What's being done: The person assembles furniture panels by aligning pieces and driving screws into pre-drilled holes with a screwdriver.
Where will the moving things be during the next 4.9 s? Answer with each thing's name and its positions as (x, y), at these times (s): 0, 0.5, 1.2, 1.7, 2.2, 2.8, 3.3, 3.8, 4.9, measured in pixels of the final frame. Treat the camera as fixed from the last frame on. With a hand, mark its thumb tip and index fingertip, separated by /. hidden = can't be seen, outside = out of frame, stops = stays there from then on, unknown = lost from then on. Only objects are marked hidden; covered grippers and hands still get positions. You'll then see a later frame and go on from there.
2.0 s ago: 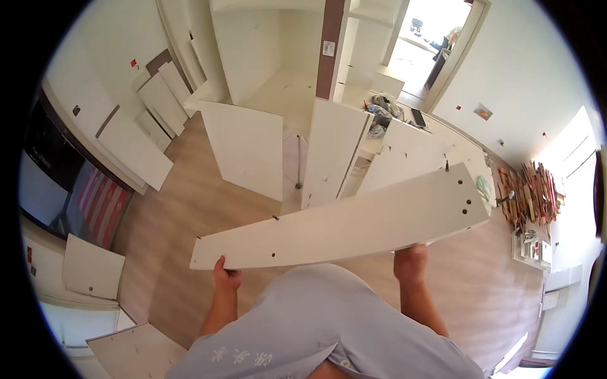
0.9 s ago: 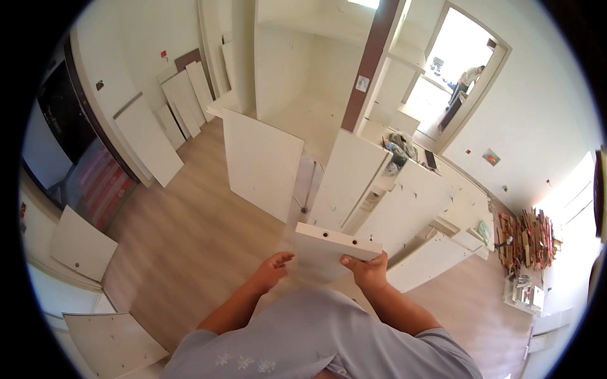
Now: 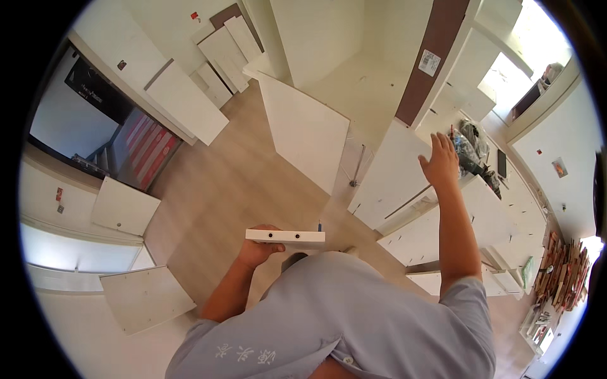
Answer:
narrow white panel with connector pins: (285, 238) (266, 231) (321, 251) (351, 275) (352, 270) (350, 263) (347, 263) (344, 261) (366, 282)
wider white panel with drilled holes: (394, 175) (384, 203) (393, 237) (396, 255) (394, 250) (393, 244) (395, 244) (394, 243) (400, 242)
left hand: (284, 248)/(281, 234) (264, 234)/(265, 225) (311, 253)/(317, 248) (340, 277)/(346, 271) (343, 268)/(348, 265) (343, 261)/(348, 254) (342, 260)/(346, 256) (340, 261)/(345, 255) (353, 285)/(361, 279)
right hand: (423, 159)/(432, 139) (413, 198)/(417, 187) (429, 236)/(426, 231) (428, 252)/(424, 249) (423, 248)/(418, 246) (420, 240)/(414, 238) (421, 242)/(414, 241) (420, 243)/(414, 242) (395, 283)/(408, 263)

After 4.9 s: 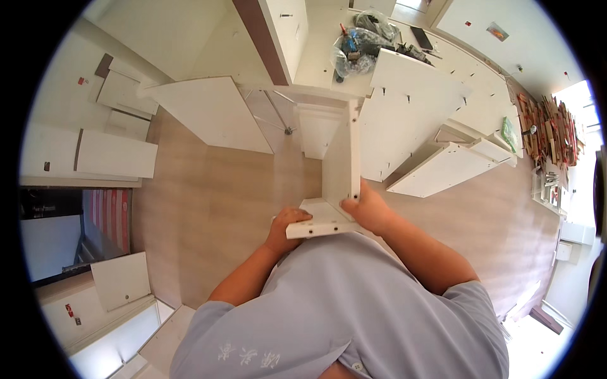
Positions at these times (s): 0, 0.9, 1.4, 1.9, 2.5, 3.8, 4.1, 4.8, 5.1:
narrow white panel with connector pins: (319, 218) (335, 209) (311, 201) (252, 164) (226, 143) (255, 141) (255, 144) (252, 144) (247, 142)
wider white panel with drilled holes: (341, 159) (280, 194) (256, 199) (193, 182) (196, 162) (202, 168) (200, 168) (201, 167) (204, 163)
left hand: (308, 227)/(310, 218) (276, 188)/(265, 179) (246, 201)/(233, 195) (197, 193)/(187, 194) (196, 152)/(193, 152) (196, 139)/(200, 143) (196, 140)/(199, 144) (198, 134)/(199, 139) (202, 120)/(202, 127)
right hand: (343, 205)/(352, 176) (336, 187)/(336, 156) (312, 204)/(313, 178) (246, 163)/(238, 140) (243, 145)/(236, 127) (363, 31)/(363, 30) (364, 32)/(363, 32) (398, 16)/(391, 15) (394, 12)/(387, 12)

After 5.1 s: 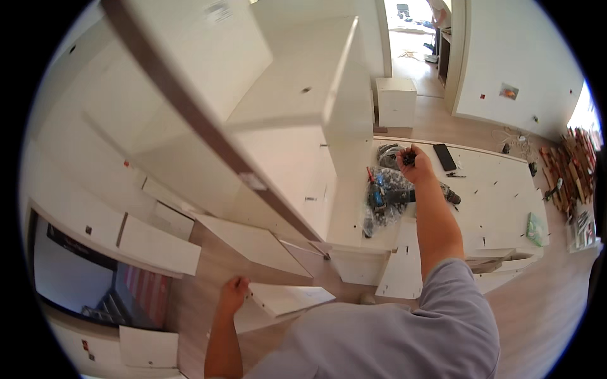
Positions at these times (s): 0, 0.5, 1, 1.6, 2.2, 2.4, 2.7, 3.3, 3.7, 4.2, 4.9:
handful of dark cam lock fasteners: (408, 157) (299, 270) (253, 307) (253, 322) (237, 319) (236, 321) (234, 325) (231, 331) hidden hidden hidden
teal-handled screwdriver: (368, 227) (368, 227) (368, 227) (368, 233) (319, 315) (276, 343) (274, 353) (275, 352) (284, 335) (284, 322) (277, 321)
left hand: (247, 277)/(248, 280) (247, 285)/(265, 279) (243, 297)/(251, 293) (237, 312)/(250, 311) (230, 309)/(238, 310) (228, 319)/(236, 320) (233, 329)/(238, 326) (245, 340)/(245, 332) (221, 303)/(223, 301) (239, 291)/(241, 287) (241, 293)/(244, 291)
right hand: (417, 146)/(410, 150) (298, 255)/(292, 261) (306, 282)/(302, 275) (365, 245)/(370, 232) (340, 322)/(336, 310) (305, 349)/(301, 337) (302, 362)/(298, 350) (291, 359)/(290, 345) (295, 345)/(297, 332) (295, 332)/(299, 321) (293, 322)/(296, 325)

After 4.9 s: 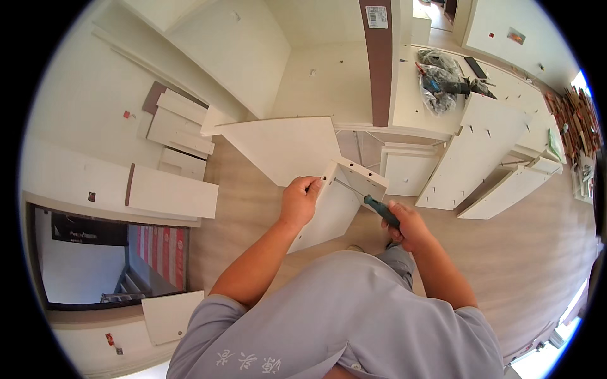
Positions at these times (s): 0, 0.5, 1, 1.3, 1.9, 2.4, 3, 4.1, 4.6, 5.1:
handful of dark cam lock fasteners: hidden hidden hidden (287, 196) (290, 217) (292, 206) (297, 204) hidden hidden hidden
teal-handled screwdriver: (374, 204) (371, 201) (377, 207) (372, 221) (353, 232) (359, 232) (370, 232) (391, 230) (380, 222) (377, 217)
left hand: (318, 182)/(319, 181) (320, 182)/(320, 182) (302, 177)/(310, 178) (283, 179)/(294, 179) (285, 196)/(297, 202) (306, 200)/(301, 204) (313, 200)/(306, 203) (299, 192)/(298, 203) (300, 189)/(291, 202) (300, 194)/(295, 207)
right hand: (387, 206)/(386, 212) (379, 209)/(387, 204) (384, 213)/(387, 214) (383, 224)/(384, 223) (365, 233)/(368, 227) (367, 238)/(371, 226) (373, 240)/(377, 225) (393, 240)/(395, 224) (381, 233)/(382, 227) (375, 224)/(375, 221)

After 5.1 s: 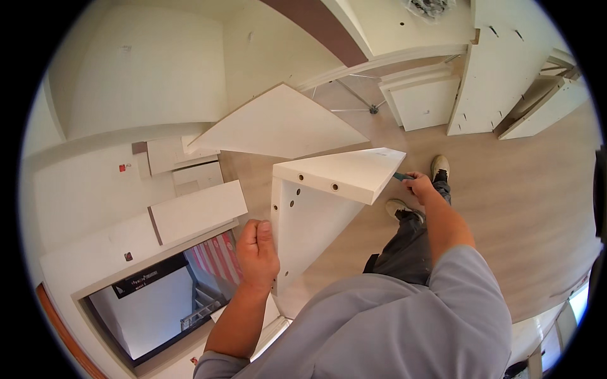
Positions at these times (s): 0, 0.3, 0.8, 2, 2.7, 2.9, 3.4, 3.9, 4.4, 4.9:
narrow white panel with connector pins: (351, 172) (345, 173) (345, 174) (356, 173) (356, 173) (356, 173) (361, 162) hidden hidden hidden
wider white panel with drilled holes: (308, 223) (309, 223) (312, 218) (326, 201) (326, 201) (326, 201) (336, 214) hidden hidden hidden
handful of dark cam lock fasteners: hidden hidden hidden (235, 274) (273, 278) (303, 309) hidden hidden hidden hidden
teal-handled screwdriver: (400, 176) (403, 175) (399, 181) (349, 257) (388, 266) (414, 266) (452, 224) (405, 186) (396, 166) (395, 163)
left hand: (265, 221)/(269, 235) (266, 223)/(269, 237) (268, 220)/(270, 233) (244, 275)/(243, 264) (304, 286)/(286, 273) (338, 320)/(322, 296) (246, 181)/(253, 178) unknown
right hand: (402, 180)/(403, 175) (404, 168)/(406, 175) (403, 172)/(402, 181) (381, 259)/(381, 250) (410, 279)/(416, 255) (434, 278)/(432, 251) (462, 233)/(460, 219) (410, 191)/(410, 188) (399, 169)/(402, 167) (402, 162)/(403, 165)

